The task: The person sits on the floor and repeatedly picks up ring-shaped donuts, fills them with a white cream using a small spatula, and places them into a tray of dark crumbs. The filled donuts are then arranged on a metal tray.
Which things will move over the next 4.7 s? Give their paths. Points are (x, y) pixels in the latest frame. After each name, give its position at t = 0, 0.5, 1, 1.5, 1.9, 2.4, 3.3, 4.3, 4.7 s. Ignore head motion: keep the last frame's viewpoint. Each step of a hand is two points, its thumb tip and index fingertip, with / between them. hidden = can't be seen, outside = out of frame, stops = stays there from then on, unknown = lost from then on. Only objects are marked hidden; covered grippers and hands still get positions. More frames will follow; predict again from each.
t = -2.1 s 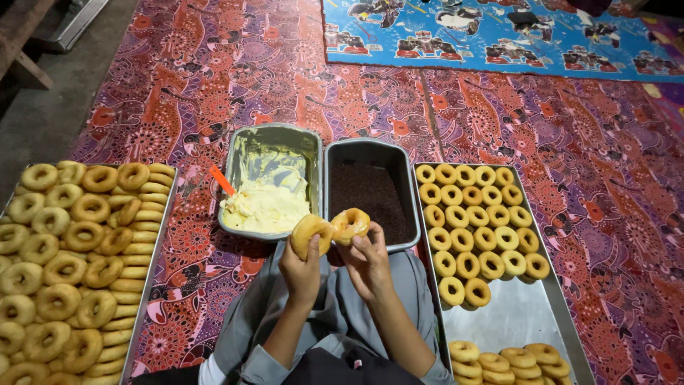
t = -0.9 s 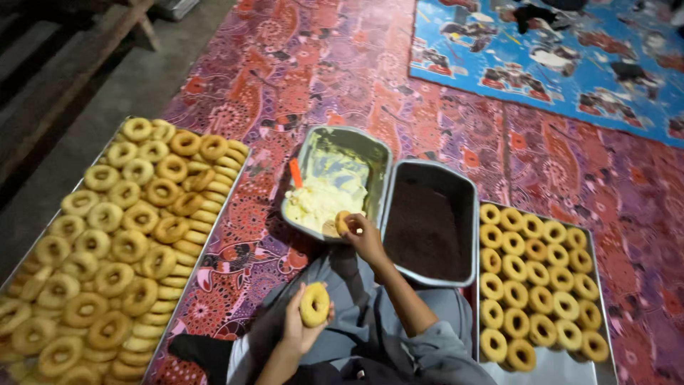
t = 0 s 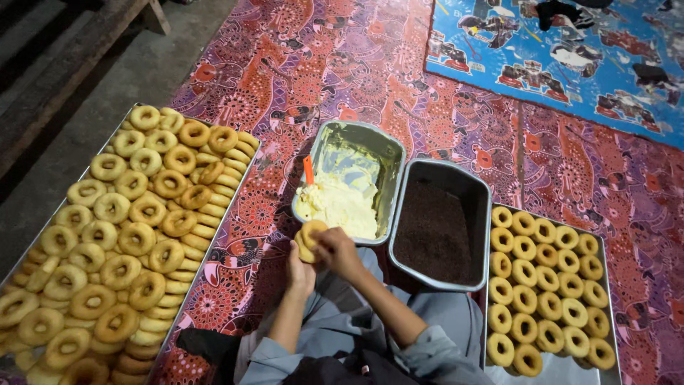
golden ring donut: (305, 247) (300, 241) (311, 246) (413, 217) (415, 210) (434, 231) (553, 373) hidden hidden
golden ring donut: (314, 234) (328, 238) (339, 223) (442, 242) (454, 248) (447, 224) (555, 365) stops
golden ring donut: hidden hidden hidden hidden hidden hidden hidden (425, 286) (330, 264)
golden ring donut: hidden hidden hidden hidden hidden hidden hidden (454, 295) (344, 256)
left hand: (291, 242)/(306, 233) (284, 241)/(298, 231) (296, 243)/(308, 234) (412, 221)/(404, 220) (408, 209)/(408, 218) (426, 225)/(435, 222) (423, 258)/(420, 238) (426, 262)/(442, 267) (324, 255)/(324, 244)
right hand: (320, 249)/(318, 235) (329, 254)/(323, 239) (342, 234)/(340, 222) (442, 247)/(444, 239) (462, 251)/(462, 240) (465, 233)/(473, 222) (565, 365)/(559, 371) (454, 293)/(459, 280) (348, 270)/(349, 258)

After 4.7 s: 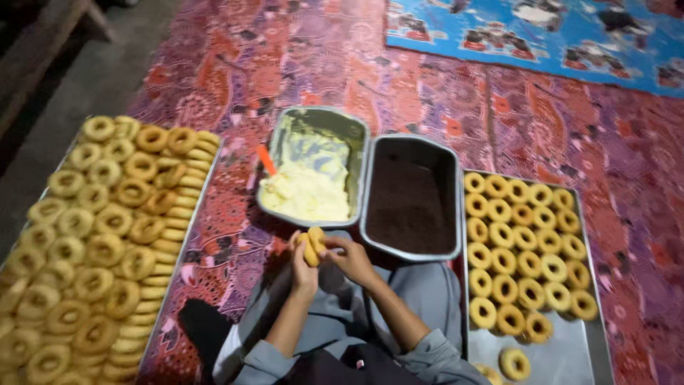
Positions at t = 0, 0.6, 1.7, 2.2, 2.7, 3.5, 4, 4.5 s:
golden ring donut: (308, 250) (278, 217) (291, 234) (290, 230) (329, 231) (399, 212) (402, 209) (551, 309)
golden ring donut: (317, 241) (322, 192) (310, 209) (306, 205) (332, 217) (432, 216) (409, 202) (560, 301)
left hand: (300, 243)/(300, 232) (282, 220)/(279, 219) (274, 236)/(285, 226) (276, 233)/(286, 222) (319, 228)/(331, 217) (387, 202)/(398, 203) (389, 201)/(400, 198) (378, 209)/(376, 201)
right hand: (323, 254)/(324, 242) (328, 205)/(325, 190) (318, 223)/(309, 211) (316, 221)/(308, 209) (344, 238)/(336, 224) (438, 220)/(438, 208) (440, 204)/(455, 191) (571, 307)/(566, 304)

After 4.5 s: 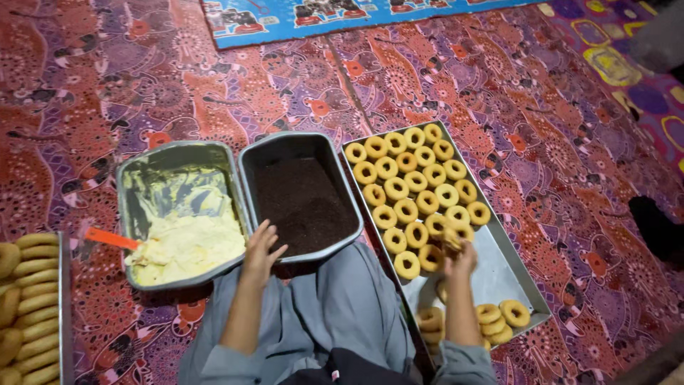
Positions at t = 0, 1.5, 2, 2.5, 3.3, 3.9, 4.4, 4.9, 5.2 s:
golden ring donut: (444, 289) (404, 274) (282, 260) (190, 255) (167, 301) (176, 262) (232, 244) (326, 209) (321, 205)
golden ring donut: hidden (395, 286) (271, 282) (197, 320) (189, 307) (192, 295) (224, 274) (300, 231) (298, 217)
left hand: (270, 229)/(268, 220) (287, 290)/(294, 278) (248, 288)/(252, 277) (167, 324)/(191, 307) (163, 302)/(182, 283) (166, 303)/(182, 284) (201, 276)/(216, 259) (301, 225)/(299, 221) (285, 219)/(296, 213)
right hand: (468, 234)/(464, 233) (404, 277)/(412, 266) (291, 265)/(287, 248) (200, 265)/(195, 256) (190, 303)/(182, 294) (194, 273)/(187, 262) (245, 251)/(242, 241) (341, 206)/(332, 201) (326, 211)/(326, 201)

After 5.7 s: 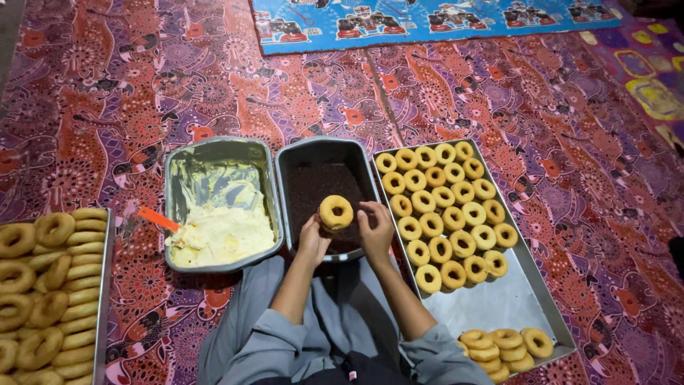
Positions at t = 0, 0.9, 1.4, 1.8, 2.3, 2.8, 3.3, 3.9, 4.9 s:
golden ring donut: (336, 211) (366, 217) (344, 193) (346, 200) (523, 263) (509, 248) (516, 257) stops
golden ring donut: (332, 221) (318, 205) (326, 210) (342, 216) (516, 271) hidden hidden hidden hidden
golden ring donut: hidden hidden hidden hidden hidden hidden hidden (391, 277) (215, 286)
golden ring donut: hidden hidden hidden hidden hidden hidden hidden (398, 271) (204, 272)
left hand: (317, 214)/(328, 207) (319, 205)/(315, 199) (317, 211)/(325, 202) (330, 209)/(339, 203) (324, 230)/(318, 216) (321, 233)/(315, 223) (323, 239)/(317, 228) (332, 297)/(336, 284) (199, 291)/(213, 273)
right hand: (360, 209)/(363, 201) (381, 219)/(379, 211) (349, 207)/(349, 200) (358, 205)/(357, 198) (527, 260)/(531, 259) (513, 243)/(513, 244) (453, 338)/(460, 328) (390, 285)/(401, 259) (215, 283)/(207, 272)

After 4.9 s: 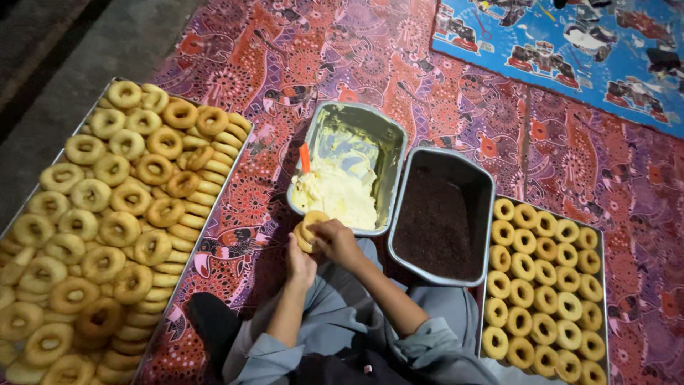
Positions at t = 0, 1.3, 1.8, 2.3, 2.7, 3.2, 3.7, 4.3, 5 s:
golden ring donut: (303, 238) (310, 241) (381, 242) (429, 234) (419, 237) (484, 316) hidden hidden hidden
golden ring donut: (314, 225) (321, 231) (420, 231) (457, 245) (447, 231) (496, 310) (491, 365) (488, 370) (488, 370)
left hand: (291, 235)/(307, 226) (297, 235)/(315, 226) (369, 238)/(377, 233) (428, 237)/(422, 237) (415, 233)/(427, 228) (405, 261)/(404, 263) (355, 256)/(350, 234) (349, 255)/(335, 232) (410, 306)/(428, 314)
right hand: (318, 240)/(317, 226) (328, 252)/(323, 240) (416, 241)/(420, 233) (474, 252)/(467, 245) (440, 248)/(444, 242) (498, 316)/(496, 313) (490, 357)/(492, 357) outside (444, 336)/(464, 309)

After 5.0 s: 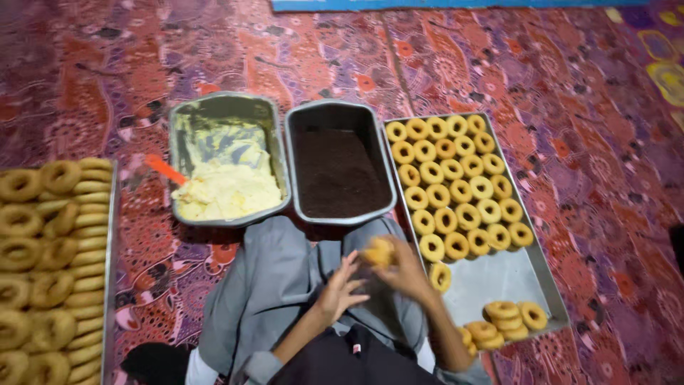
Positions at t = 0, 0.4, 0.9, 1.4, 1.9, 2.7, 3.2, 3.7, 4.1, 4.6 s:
golden ring donut: (373, 257) (241, 245) (219, 251) (220, 249) (224, 241) (337, 193) (335, 191) (400, 206) (467, 280) hidden
golden ring donut: (383, 250) (247, 220) (205, 235) (205, 229) (236, 229) (370, 188) (342, 175) (407, 197) (471, 274) (461, 272)
left hand: (343, 258)/(363, 257) (221, 249)/(239, 237) (199, 249)/(218, 234) (203, 251)/(213, 236) (207, 246)/(217, 230) (336, 192)/(335, 186) (332, 191)/(340, 180) (347, 192)/(335, 179) (332, 193)/(332, 186) (314, 202)/(315, 195)
right hand: (377, 269)/(386, 238) (253, 238)/(247, 222) (219, 243)/(205, 232) (219, 241)/(209, 231) (246, 247)/(233, 235) (383, 186)/(374, 181) (346, 189)/(345, 178) (408, 202)/(403, 200) (476, 269)/(480, 270) (506, 281)/(535, 297)

